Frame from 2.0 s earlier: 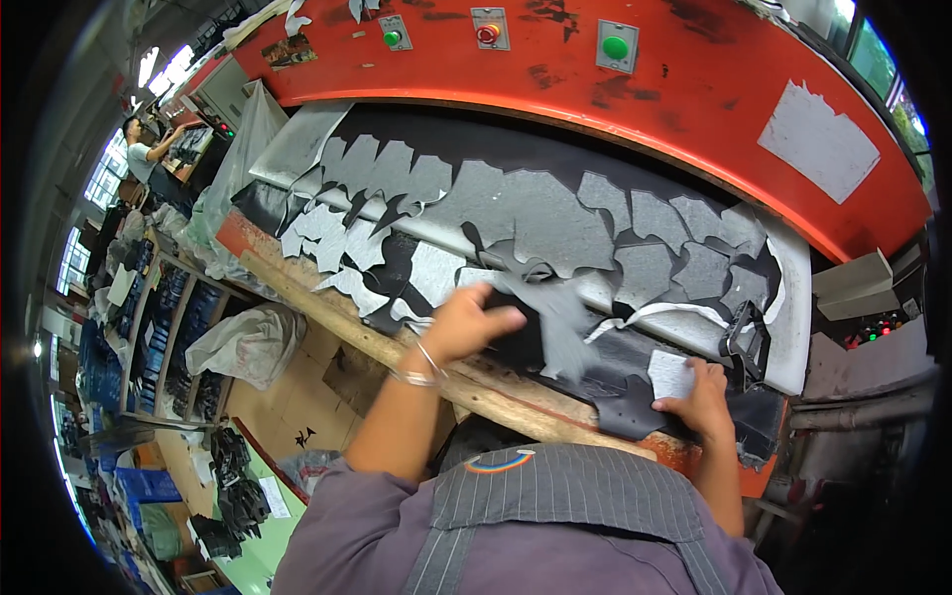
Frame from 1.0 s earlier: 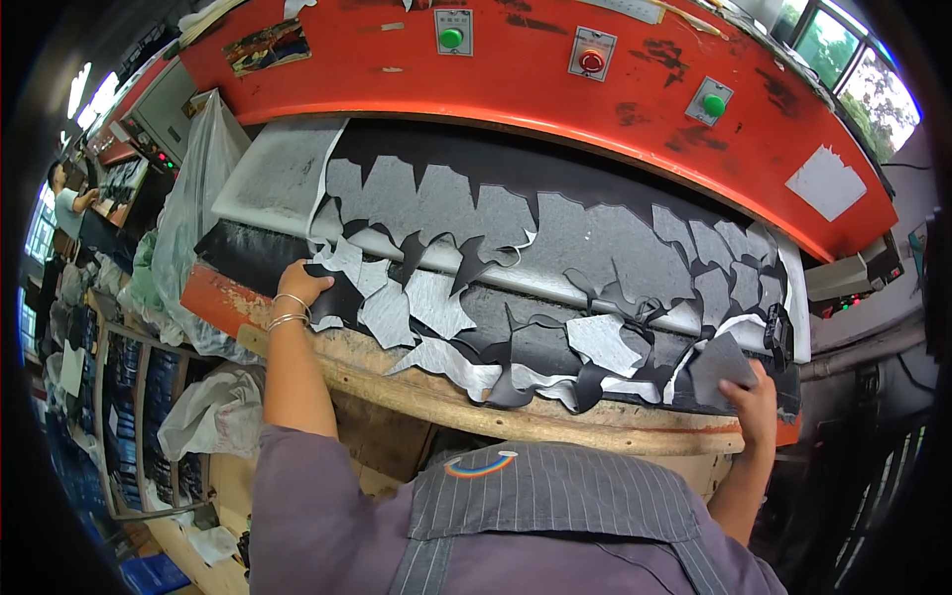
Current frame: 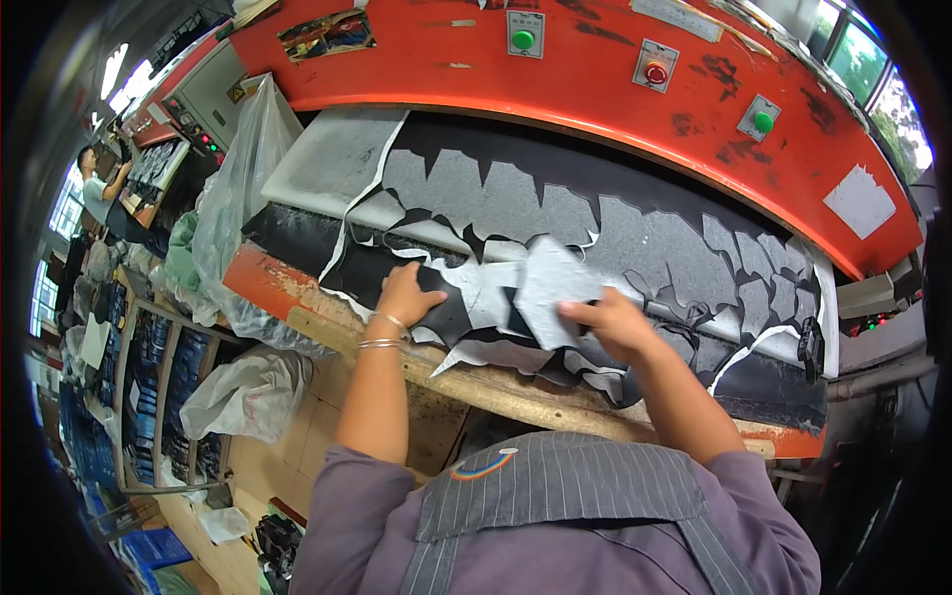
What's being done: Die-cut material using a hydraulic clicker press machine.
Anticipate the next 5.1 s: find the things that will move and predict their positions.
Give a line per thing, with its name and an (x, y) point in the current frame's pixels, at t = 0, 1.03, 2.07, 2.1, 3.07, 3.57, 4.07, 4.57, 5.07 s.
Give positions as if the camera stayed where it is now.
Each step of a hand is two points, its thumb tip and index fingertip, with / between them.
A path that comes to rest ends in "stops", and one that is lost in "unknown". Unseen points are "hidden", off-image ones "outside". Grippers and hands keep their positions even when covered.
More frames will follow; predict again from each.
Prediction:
large black leather sheet: (595, 176) (595, 176) (595, 176) (595, 176) (595, 176) (595, 176) (595, 176) (571, 192) (591, 197)
bunch of cut leather pieces: (464, 302) (375, 273) (628, 374) (630, 386) (317, 583) outside hidden hidden hidden
left hand: (441, 297)/(415, 264) (358, 255)/(353, 245) (593, 358)/(586, 333) (600, 370)/(592, 344) outside outside (345, 350)/(347, 345) (388, 129)/(361, 138) (378, 126)/(360, 123)
right hand: (561, 309)/(558, 303) (467, 282)/(469, 278) (643, 368)/(641, 349) (652, 380)/(648, 361) (791, 315)/(791, 289) (765, 287)/(764, 254) (700, 235)/(715, 235) (714, 221)/(717, 234) (704, 247)/(708, 262)

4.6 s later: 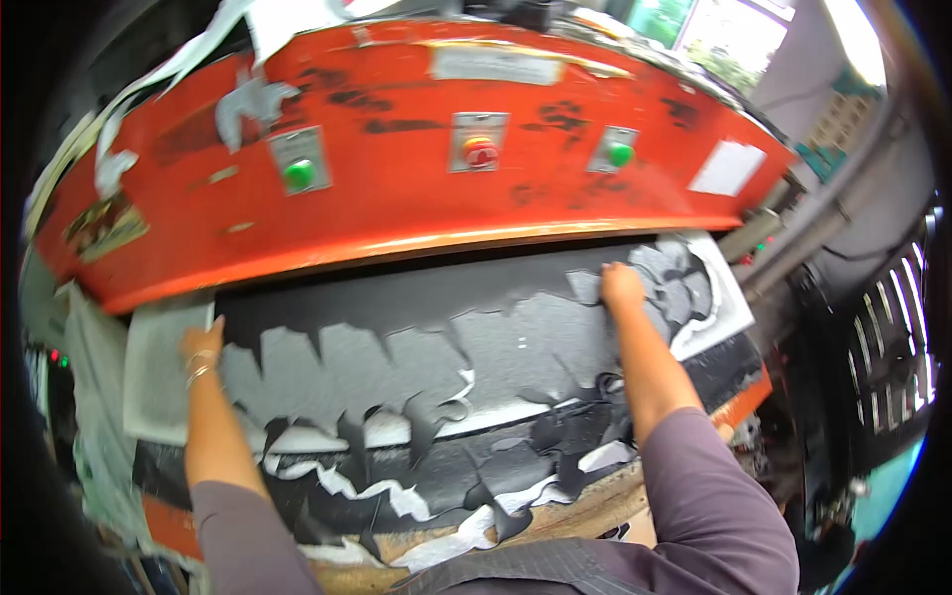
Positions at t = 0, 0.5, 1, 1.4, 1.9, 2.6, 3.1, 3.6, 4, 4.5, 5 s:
metal cutting die: (704, 309) (704, 309) (704, 309) (704, 309) (660, 426) (527, 399) (302, 353) (292, 367) (277, 371) (266, 372) (256, 373)
large black leather sheet: (431, 293) (456, 295) (468, 312) (486, 312) (436, 336) stops
sliding press table with white cutting board: (446, 424) (446, 424) (446, 424) (446, 424) (446, 424) (446, 424) (446, 424) (446, 424) (446, 424) (446, 424) (396, 405)
left hand: (216, 326)/(195, 343) (205, 318)/(187, 320) (193, 306)/(192, 328) (228, 335)/(207, 343) (308, 438)/(271, 399) (251, 412)/(243, 387) (246, 401)/(220, 362) (250, 412)/(233, 376) (249, 412)/(231, 375) (353, 351)/(344, 370) (336, 564)/(332, 563)
right hand: (600, 264)/(606, 274) (603, 307)/(612, 316) (622, 333)/(633, 342) (647, 320)/(659, 326) (673, 421)/(672, 399) (531, 433)/(536, 430) (283, 375)/(300, 346) (299, 417)/(304, 365) (297, 417)/(302, 365) (779, 229)/(793, 233) (406, 588)/(388, 561)

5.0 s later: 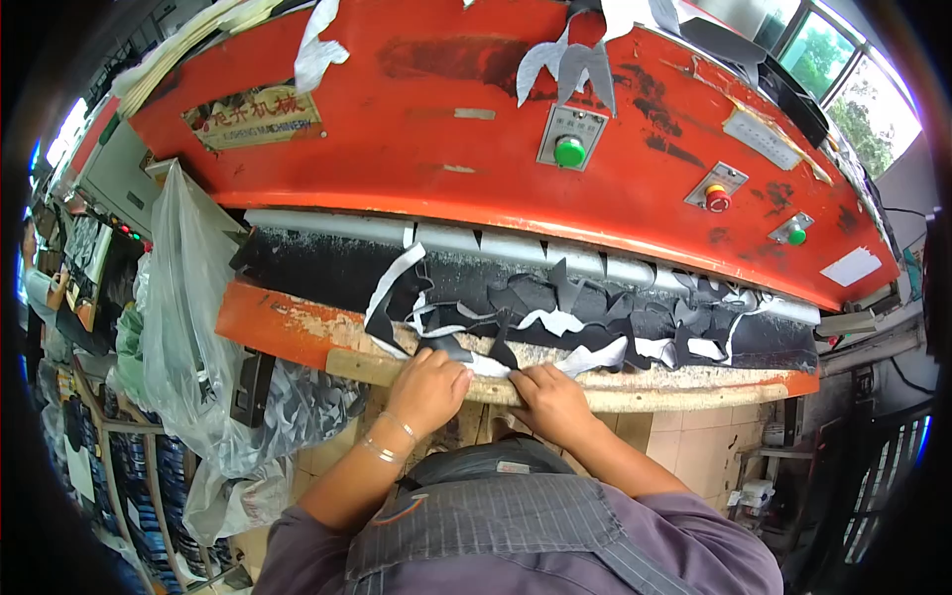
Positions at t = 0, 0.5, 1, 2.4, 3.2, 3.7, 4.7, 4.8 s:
metal cutting die: (449, 190) (451, 185) (417, 242) (517, 196) (517, 196) (517, 196) (572, 213) (565, 216)
sliding press table with white cutting board: (528, 271) (516, 294) (520, 307) (520, 307) (551, 274) stops
left hand: (469, 374)/(458, 377) (466, 357)/(464, 360) (417, 282)/(405, 231) (511, 198)/(505, 170) (518, 391)/(506, 395) (511, 328)/(508, 324) (518, 260)/(511, 243) (528, 263)/(524, 242)
right hand: (518, 415)/(518, 379) (477, 301)/(487, 261) (426, 295)/(422, 268) (710, 199)/(724, 177) (544, 415)/(547, 392) (522, 252)/(530, 212) (572, 246)/(577, 214) (568, 255)/(582, 213)

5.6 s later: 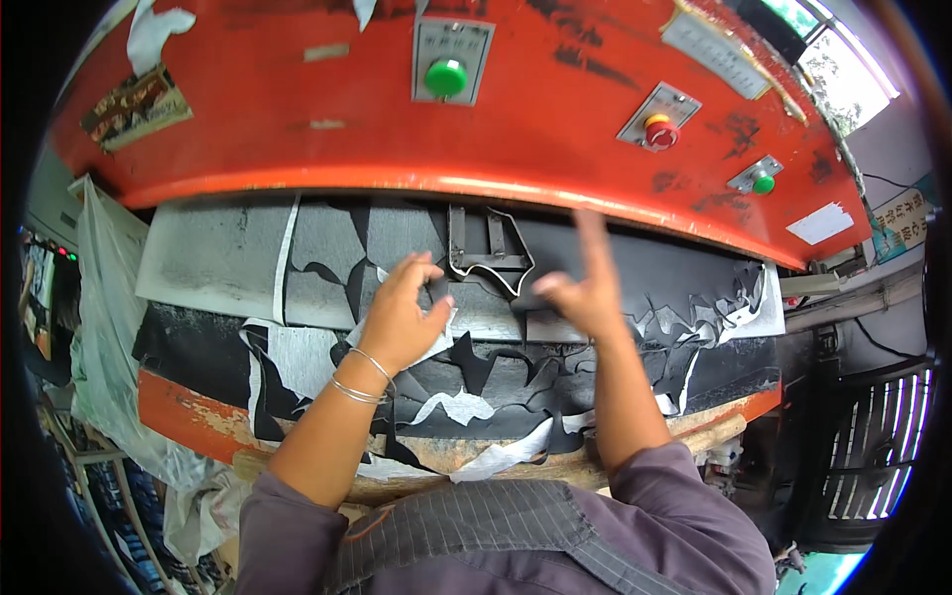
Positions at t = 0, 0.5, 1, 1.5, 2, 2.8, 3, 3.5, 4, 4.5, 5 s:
metal cutting die: (489, 248) (489, 246) (488, 244) (487, 242) (439, 350) (564, 256) (563, 259) (573, 266) (567, 265) (561, 264) (556, 262)
sliding press table with white cutting board: (476, 339) (476, 339) (482, 311) (496, 335) (496, 335) (496, 335) (496, 335) (496, 335) (496, 335) (534, 318) (568, 339)
white-backed cut leather piece: (424, 324) (424, 324) (424, 324) (420, 336) (370, 357) (360, 366) stops
left hand: (448, 294)/(438, 270) (465, 309)/(431, 325) (443, 474)/(430, 468) (398, 361)/(389, 338) (386, 383)/(384, 372) (515, 283)/(517, 249) (512, 285)/(515, 254) (502, 259)/(500, 250) (518, 376)/(493, 392) (525, 465)/(518, 460) (533, 350)/(518, 302)
right hand: (563, 276)/(602, 210) (679, 324)/(709, 272) (483, 488)/(480, 461) (485, 289)/(492, 233) (455, 401)/(447, 360) (589, 310)/(602, 251) (589, 313)/(602, 254) (666, 279)/(693, 229) (679, 355)/(700, 323) (559, 472)/(561, 452) (566, 308)/(564, 262)

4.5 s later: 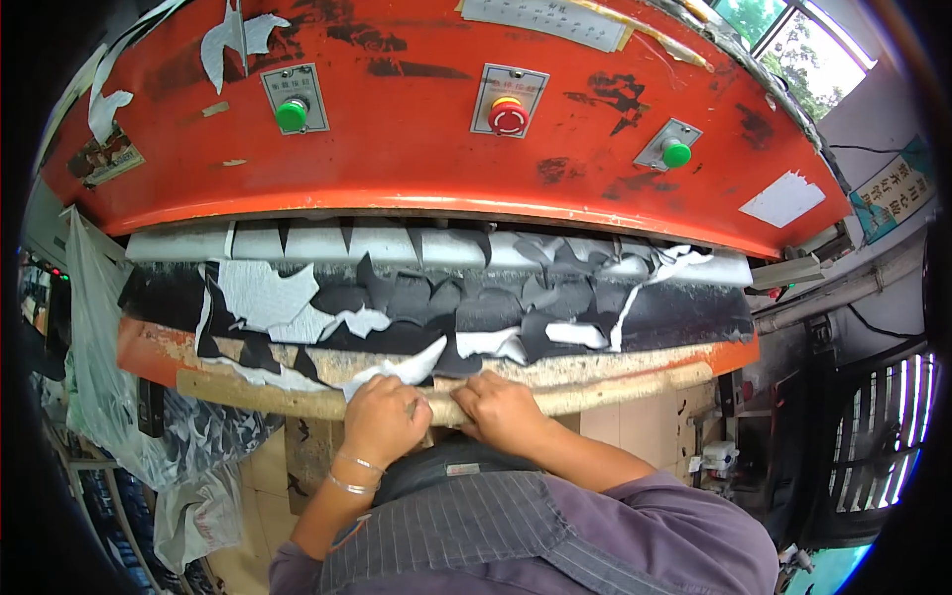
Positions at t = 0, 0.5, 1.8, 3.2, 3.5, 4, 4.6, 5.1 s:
metal cutting die: (451, 213) (450, 215) (526, 222) hidden (527, 209) (504, 281) (581, 211) (587, 212)
sliding press table with white cutting board: (439, 271) (452, 273) (452, 273) (462, 263) (462, 285) (508, 299) stops
left hand: (421, 403)/(417, 400) (423, 288)/(414, 250) (499, 277)/(496, 251) (477, 392)/(462, 389) (479, 401)/(472, 397) (493, 316)/(484, 262) (542, 275)/(526, 240) (554, 268)/(543, 229)
right hand: (468, 422)/(465, 397) (461, 254)/(460, 216) (558, 270)/(562, 215) (507, 408)/(506, 385) (530, 284)/(528, 233) (509, 338)/(498, 306) (579, 247)/(595, 202) (590, 266)/(612, 233)

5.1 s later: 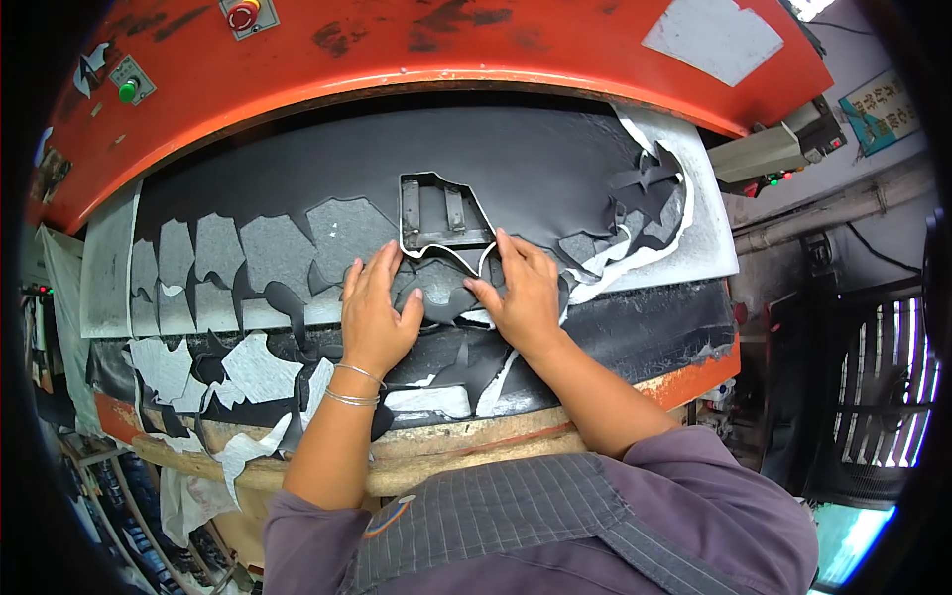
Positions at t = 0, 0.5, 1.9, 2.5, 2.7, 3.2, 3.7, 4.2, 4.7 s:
metal cutting die: (445, 219) (459, 223) (447, 223) (439, 218) (446, 216) (441, 220) (439, 239) hidden hidden
sliding press table with white cutting board: (409, 320) (409, 320) (409, 320) (409, 320) (409, 320) (409, 320) (409, 320) (409, 320) (385, 287)
left hand: (414, 296)/(393, 247) (445, 313)/(429, 277) (439, 304)/(433, 286) (402, 273)/(392, 250) (405, 270)/(402, 245) (411, 278)/(405, 249) (154, 276)/(164, 272) (213, 366)/(216, 371) (402, 455)/(394, 450)
right hand: (472, 284)/(503, 234) (510, 286)/(539, 235) (479, 278)/(509, 232) (466, 285)/(507, 230) (460, 276)/(504, 222) (456, 274)/(496, 220) (508, 356)/(539, 305) (415, 400)/(446, 358) (446, 451)/(441, 440)

